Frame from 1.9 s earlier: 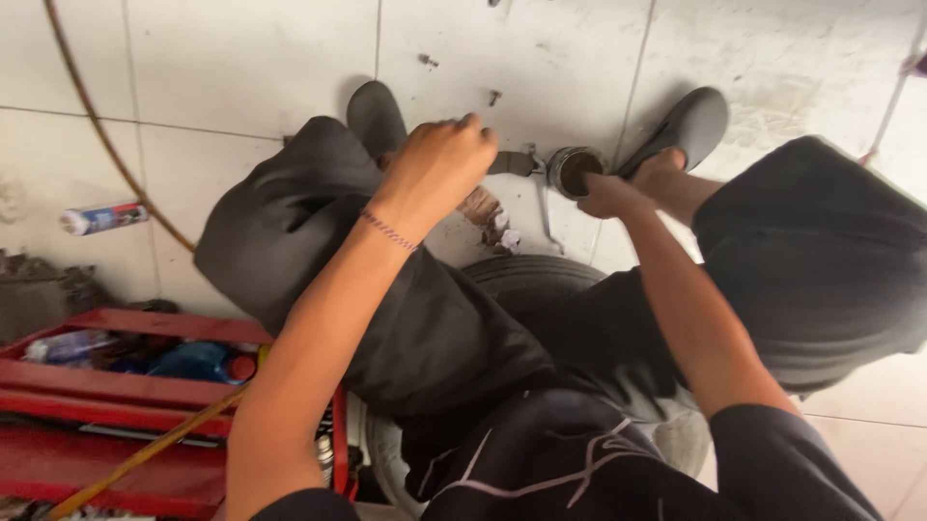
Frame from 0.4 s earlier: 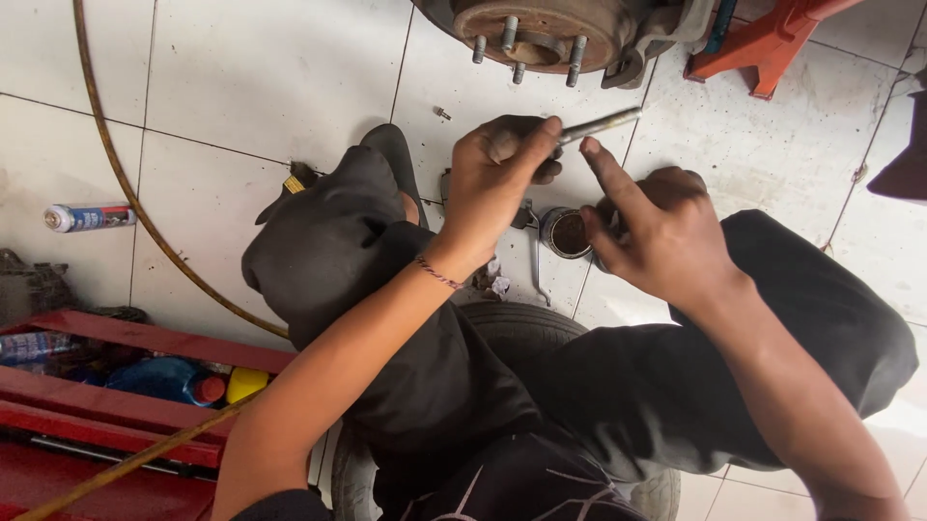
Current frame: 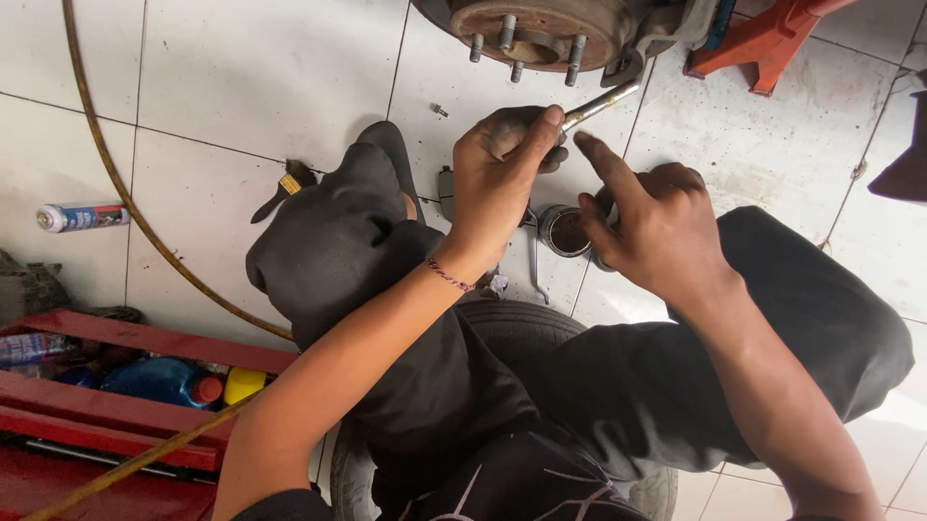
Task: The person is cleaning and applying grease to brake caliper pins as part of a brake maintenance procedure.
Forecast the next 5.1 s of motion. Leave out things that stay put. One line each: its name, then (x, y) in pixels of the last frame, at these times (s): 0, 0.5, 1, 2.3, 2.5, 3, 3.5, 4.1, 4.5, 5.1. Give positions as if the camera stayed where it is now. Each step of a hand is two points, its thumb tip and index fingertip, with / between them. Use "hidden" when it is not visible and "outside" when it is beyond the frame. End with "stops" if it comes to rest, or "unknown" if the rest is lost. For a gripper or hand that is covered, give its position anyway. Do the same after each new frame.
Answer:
metal caliper slide pin: (595, 106) (619, 111) (612, 112) (608, 120) (612, 125) (614, 123) (607, 111) outside outside outside
left hand: (551, 117)/(560, 126) (571, 128)/(570, 124) (560, 124)/(568, 138) (554, 122)/(562, 131) (556, 124)/(565, 129) (557, 128)/(567, 130) (550, 122)/(556, 123) unknown
right hand: (588, 200)/(587, 132) (591, 188)/(611, 106) (601, 181)/(625, 99) (645, 190)/(668, 98) (646, 184)/(688, 80) (619, 187)/(686, 72) (618, 202)/(679, 99) (840, 153)/(870, 94) (887, 167)/outside (896, 183)/outside

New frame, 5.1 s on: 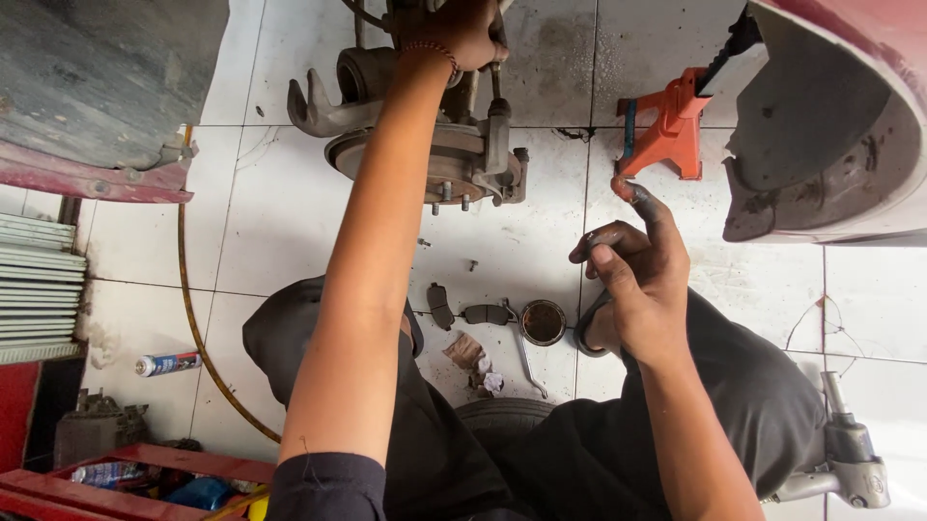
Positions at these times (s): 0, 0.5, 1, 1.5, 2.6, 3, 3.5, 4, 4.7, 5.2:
left hand: (504, 53)/(488, 11) (515, 59)/(501, 28) (533, 36)/(498, 90) (537, 49)/(506, 102) unknown
right hand: (597, 249)/(617, 185) (587, 251)/(607, 187) (589, 243)/(610, 179) (594, 234)/(616, 174) (591, 222)/(598, 181) (590, 250)/(594, 219) (559, 235)/(564, 202) (555, 238)/(557, 207) (573, 235)/(577, 210) (610, 251)/(608, 211)

